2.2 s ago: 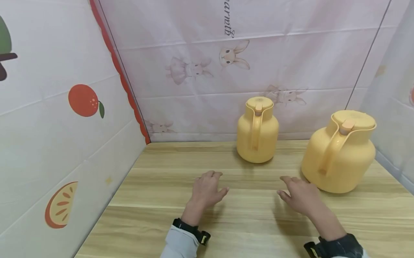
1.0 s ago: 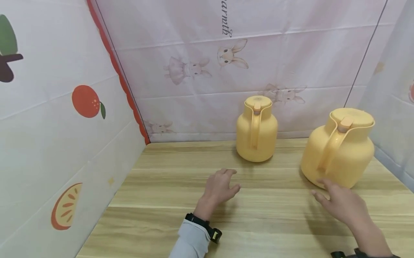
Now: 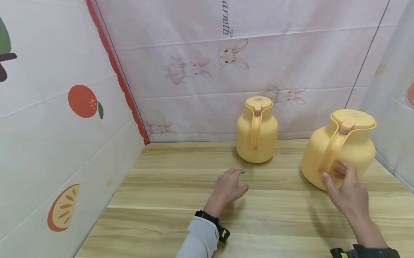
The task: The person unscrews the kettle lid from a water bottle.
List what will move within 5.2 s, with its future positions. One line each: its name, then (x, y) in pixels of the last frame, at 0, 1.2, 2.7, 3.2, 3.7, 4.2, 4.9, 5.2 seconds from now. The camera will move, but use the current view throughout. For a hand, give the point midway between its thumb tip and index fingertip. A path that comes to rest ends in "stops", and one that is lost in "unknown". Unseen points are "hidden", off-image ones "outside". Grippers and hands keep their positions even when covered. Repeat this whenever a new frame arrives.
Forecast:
large yellow thermos kettle: (338, 153) (339, 153) (337, 155) (331, 155) (322, 156) (308, 158) (290, 160) (284, 161)
yellow kettle lid: (353, 120) (353, 120) (351, 121) (345, 122) (335, 123) (319, 124) (298, 127) (290, 129)
left hand: (243, 178) (254, 178) (253, 178) (248, 179) (243, 180) (239, 180) (229, 181) (225, 183)
right hand: (330, 168) (321, 156) (324, 160) (324, 159) (323, 160) (319, 165) (310, 168) (305, 171)

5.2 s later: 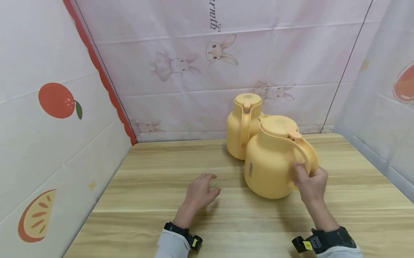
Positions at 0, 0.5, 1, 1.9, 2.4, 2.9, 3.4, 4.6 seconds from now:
large yellow thermos kettle: (274, 159) (269, 162) (262, 166) (245, 168) (240, 170) (235, 171) stops
yellow kettle lid: (279, 126) (274, 129) (266, 134) (247, 133) (241, 136) (235, 137) stops
left hand: (216, 182) (210, 182) (206, 183) (195, 184) (190, 187) (188, 189) (189, 189) (200, 170)
right hand: (294, 168) (292, 172) (287, 176) (272, 174) (266, 176) stops

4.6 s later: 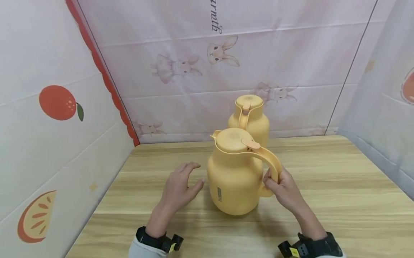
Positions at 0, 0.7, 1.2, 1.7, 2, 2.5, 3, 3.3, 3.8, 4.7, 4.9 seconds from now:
left hand: (199, 172) (209, 158) (220, 149) (231, 145) (237, 144) (245, 143) (246, 143) (247, 143) (248, 142) (239, 130) (238, 128)

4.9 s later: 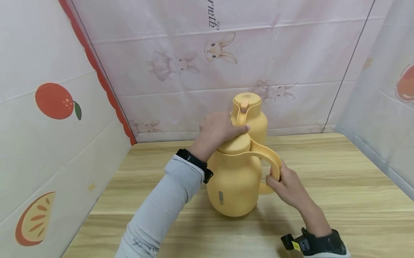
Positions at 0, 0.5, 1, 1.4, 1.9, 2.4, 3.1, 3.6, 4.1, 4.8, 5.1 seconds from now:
left hand: (236, 128) (229, 126) (221, 125) (212, 130) (210, 142) (224, 154) (245, 153) (251, 146) (251, 134) (237, 124) (234, 122)

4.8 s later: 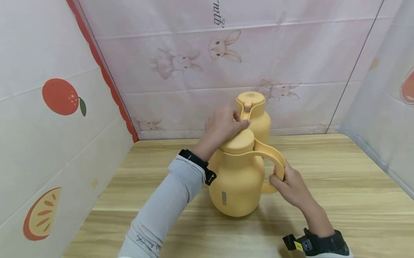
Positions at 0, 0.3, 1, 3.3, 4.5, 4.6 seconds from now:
left hand: (242, 123) (239, 122) (228, 123) (211, 137) (221, 140) (224, 140)

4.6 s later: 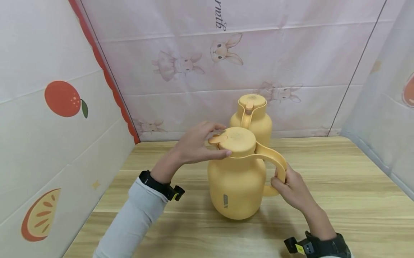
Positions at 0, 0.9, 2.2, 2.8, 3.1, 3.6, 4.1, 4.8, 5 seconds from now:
yellow kettle lid: (237, 141) (238, 141) (238, 135) (234, 130) (222, 130) (205, 135) (194, 142) (186, 156) (186, 159)
left hand: (225, 142) (246, 141) (250, 131) (245, 126) (231, 128) (215, 131) (204, 140) (196, 153) (194, 157)

